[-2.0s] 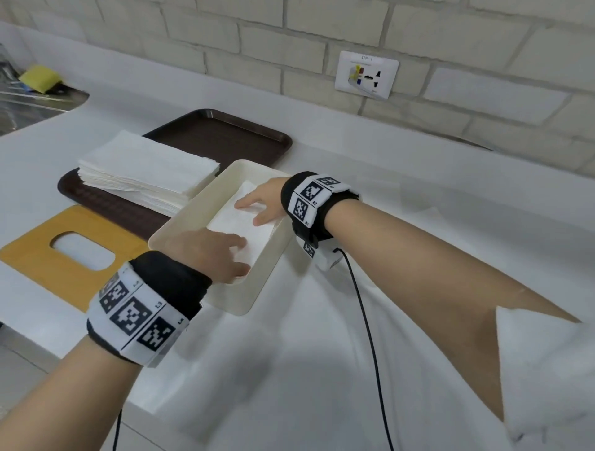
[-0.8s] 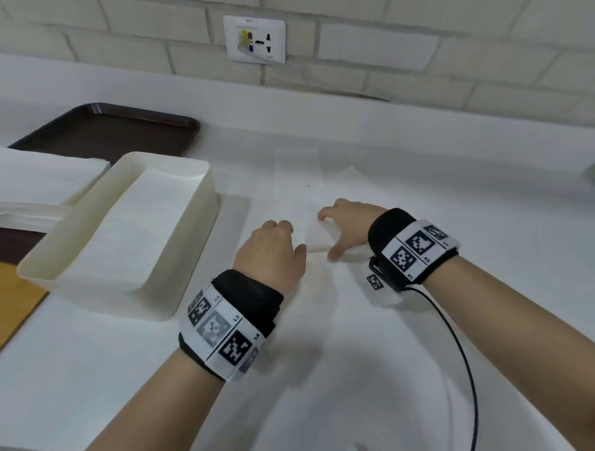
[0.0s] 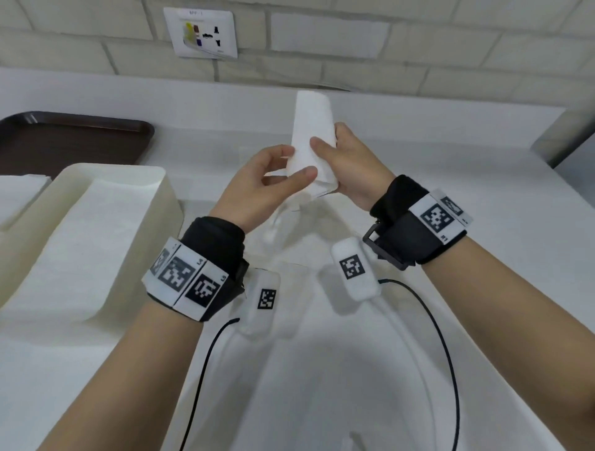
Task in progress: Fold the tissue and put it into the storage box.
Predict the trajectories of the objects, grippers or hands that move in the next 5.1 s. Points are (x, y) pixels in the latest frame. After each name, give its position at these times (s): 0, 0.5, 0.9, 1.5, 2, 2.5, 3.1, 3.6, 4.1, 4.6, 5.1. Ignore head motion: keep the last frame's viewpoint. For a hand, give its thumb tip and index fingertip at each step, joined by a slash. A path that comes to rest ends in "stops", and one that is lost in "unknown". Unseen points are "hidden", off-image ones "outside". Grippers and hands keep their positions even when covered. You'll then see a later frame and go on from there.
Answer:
folded white tissue: (311, 153) (306, 145) (273, 141) (221, 199) (232, 211) (251, 206) hidden hidden hidden hidden hidden
folded white tissue: hidden hidden hidden (292, 212) (308, 174) (277, 189) (256, 196) (238, 204) (234, 204) hidden hidden
folded white tissue: (320, 176) (320, 176) (320, 176) (320, 176) hidden hidden (328, 184) (324, 177) (259, 175) (234, 208) (233, 215)
folded white tissue: (265, 170) (265, 170) (265, 170) (265, 170) (265, 170) (265, 170) (265, 170) (265, 170) (268, 168) (271, 167) (274, 140)
left hand: (313, 166)/(301, 148) (325, 187)/(284, 126) (262, 137)/(272, 164) (200, 187)/(202, 154) (206, 184)/(215, 161) (234, 152)/(263, 161) (230, 180)/(238, 161) (208, 188)/(218, 171) (214, 171)/(235, 165) (209, 200)/(207, 176) (203, 208)/(208, 188)
right hand: (309, 136)/(309, 139) (327, 136)/(292, 138) (305, 145)/(278, 156) (291, 246)/(297, 206) (316, 155)/(308, 146) (293, 173)/(283, 177) (329, 190)/(353, 163) (326, 168)/(333, 156) (270, 132)/(277, 133) (270, 166)/(305, 160) (281, 146)/(286, 129)

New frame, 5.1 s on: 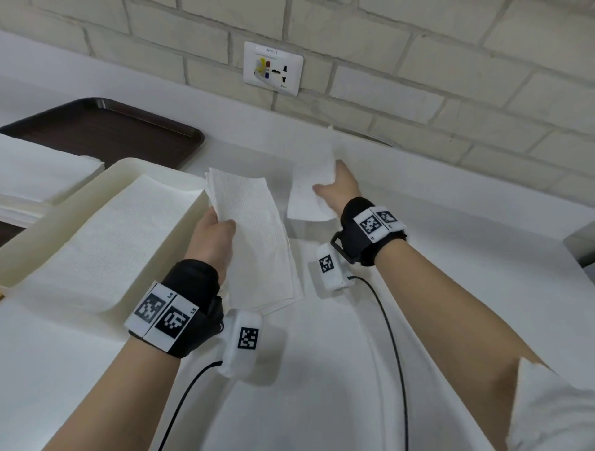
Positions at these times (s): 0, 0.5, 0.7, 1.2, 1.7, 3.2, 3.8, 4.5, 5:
folded white tissue: (313, 179) (304, 236) (313, 236) (351, 224) (350, 203) (317, 234) (287, 232) (131, 227) (121, 233)
left hand: (231, 227)/(241, 208) (265, 210)/(280, 208) (280, 198)/(293, 203) (321, 228)/(320, 201) (319, 216)/(314, 192) (295, 241)/(292, 238) (284, 256)/(263, 215) (84, 264)/(88, 232) (180, 282)/(159, 260)
right hand: (318, 184)/(326, 170) (308, 232)/(323, 220) (324, 230)/(333, 222) (357, 221)/(367, 200) (357, 214)/(360, 200) (354, 232)/(340, 221) (302, 217)/(288, 205) (184, 173)/(149, 158) (148, 220)/(122, 219)

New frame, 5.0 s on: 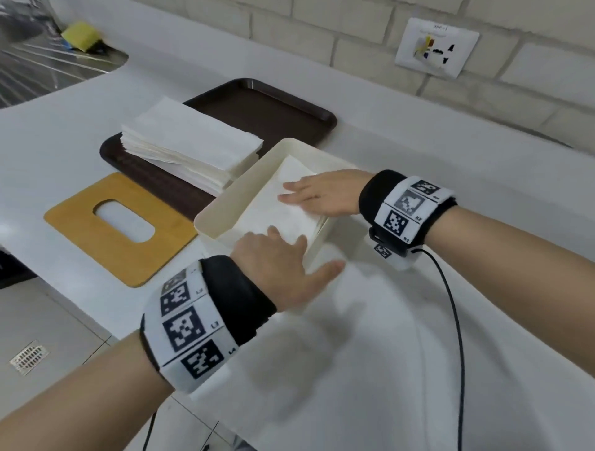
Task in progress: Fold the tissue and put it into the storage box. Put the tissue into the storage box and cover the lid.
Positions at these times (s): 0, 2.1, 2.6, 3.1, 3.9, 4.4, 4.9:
bundle of white tissues: (192, 136) (192, 136) (199, 126) (206, 116) (201, 62) (305, 165) (321, 227)
left hand: (338, 265)/(308, 238) (145, 79)/(147, 87) unknown
right hand: (303, 198)/(277, 193) (217, 136)/(221, 142) unknown

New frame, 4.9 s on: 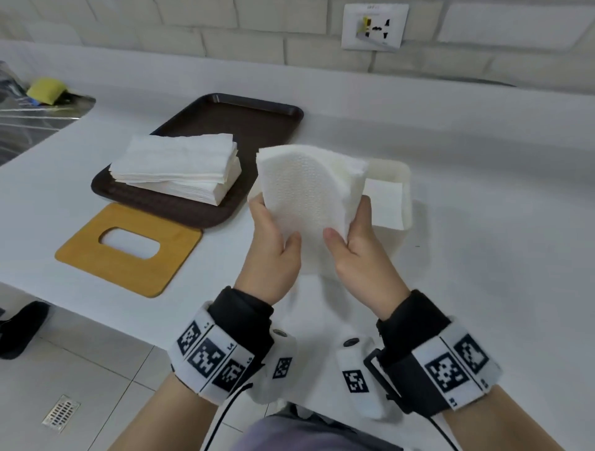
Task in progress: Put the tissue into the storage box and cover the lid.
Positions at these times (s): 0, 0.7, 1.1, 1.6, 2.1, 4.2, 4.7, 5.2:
bundle of white tissues: (309, 205) (304, 208) (295, 202) (313, 256) (313, 240) (371, 200) stops
bundle of white tissues: (175, 158) (175, 158) (175, 158) (175, 158) (175, 158) (175, 158) (173, 148) (171, 138)
left hand: (299, 228)/(290, 192) (296, 226)/(284, 185) (274, 217)/(225, 170) (276, 262)/(278, 246) (269, 226)/(278, 208) (145, 110)/(150, 122) unknown
right hand: (320, 223)/(330, 199) (320, 230)/(332, 211) (330, 205)/(324, 193) (340, 241)/(319, 243) (333, 226)/(321, 212) (201, 133)/(216, 139) unknown

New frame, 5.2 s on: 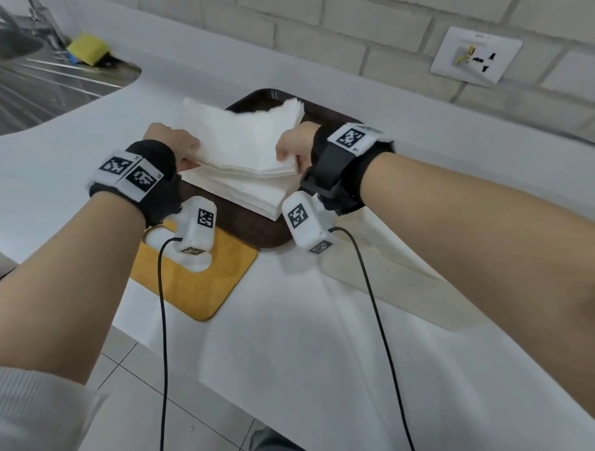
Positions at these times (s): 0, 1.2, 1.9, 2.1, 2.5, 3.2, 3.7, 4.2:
bundle of white tissues: (244, 139) (414, 229) (418, 277) (414, 269) (396, 307) (414, 300) (430, 222) (424, 237)
left hand: (195, 142)/(189, 137) (402, 269)/(392, 218) (411, 306)/(417, 239) (399, 278)/(358, 203) (354, 301)/(355, 274) (367, 270)/(379, 245) (386, 181)/(364, 145) (362, 241)/(378, 217)
right hand: (278, 159)/(280, 151) (432, 276)/(463, 264) (424, 307)/(448, 282) (452, 298)/(446, 274) (453, 318)/(404, 280) (453, 305)/(442, 278) (480, 230)/(500, 196) (469, 242)/(464, 193)

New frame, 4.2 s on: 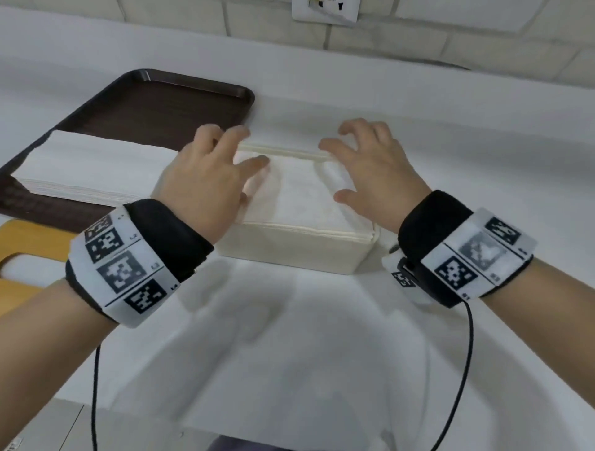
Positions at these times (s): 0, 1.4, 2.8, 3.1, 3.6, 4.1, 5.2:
wooden lid with oval slot: (28, 268) (28, 268) (28, 268) (28, 268) (32, 278) (8, 322) (261, 193)
left hand: (235, 213)/(249, 184) (255, 180)/(277, 155) (237, 218)/(238, 191) (130, 221)/(90, 184) (116, 284)/(86, 295) (119, 279)/(72, 316) (327, 206)/(296, 170)
right hand: (333, 188)/(318, 140) (312, 214)/(309, 162) (255, 223)/(255, 193) (257, 225)/(253, 197) (258, 224)/(253, 195) (259, 225)/(253, 195) (339, 189)/(346, 170)

